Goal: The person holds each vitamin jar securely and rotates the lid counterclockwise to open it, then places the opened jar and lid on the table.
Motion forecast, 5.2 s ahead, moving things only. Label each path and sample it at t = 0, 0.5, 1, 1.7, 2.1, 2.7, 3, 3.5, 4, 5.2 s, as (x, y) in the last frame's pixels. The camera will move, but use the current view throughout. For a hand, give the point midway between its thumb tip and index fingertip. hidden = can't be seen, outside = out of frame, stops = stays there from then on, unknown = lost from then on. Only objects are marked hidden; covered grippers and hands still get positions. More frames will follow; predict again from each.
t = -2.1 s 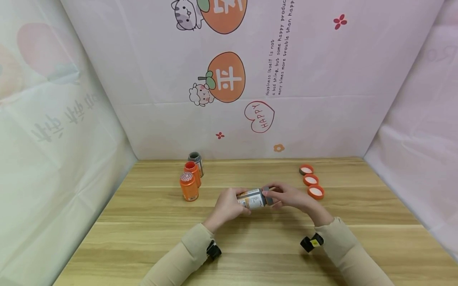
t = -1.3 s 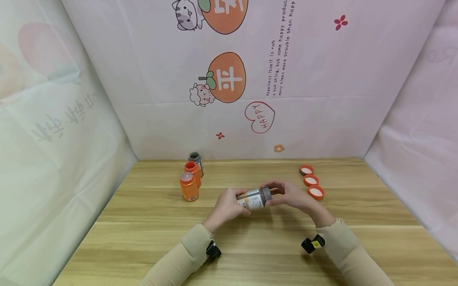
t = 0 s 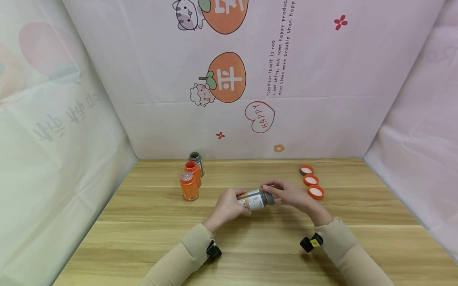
gray vitamin jar with white label: (251, 199) (251, 199) (249, 199) (250, 196) (248, 194) (240, 191) (236, 189) (230, 190) (223, 191) (210, 197)
gray and orange jar lid: (269, 196) (269, 196) (268, 195) (268, 192) (270, 191) (275, 191) (277, 191) (280, 194) (282, 198) (298, 205)
left hand: (255, 204) (255, 203) (254, 202) (253, 201) (252, 200) (244, 197) (240, 196) (235, 197) (228, 198) (219, 199)
right hand: (267, 188) (268, 190) (268, 190) (270, 189) (272, 188) (278, 189) (279, 189) (282, 193) (283, 197) (299, 205)

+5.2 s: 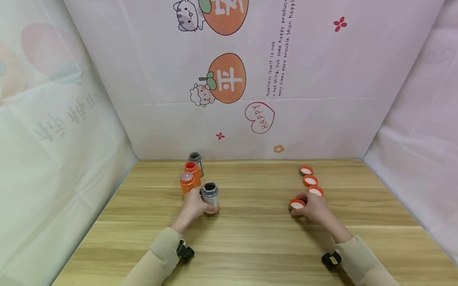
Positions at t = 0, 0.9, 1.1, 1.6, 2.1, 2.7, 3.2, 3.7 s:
gray vitamin jar with white label: (210, 197) (201, 198) (199, 198) (194, 199) (189, 200) (185, 200) stops
gray and orange jar lid: (297, 206) (311, 206) (313, 206) (318, 206) (321, 205) stops
left hand: (218, 199) (210, 200) (207, 200) (202, 201) (197, 203) (192, 203) stops
right hand: (299, 205) (313, 207) (316, 206) (322, 207) (325, 205) (327, 205) (328, 205) (331, 206)

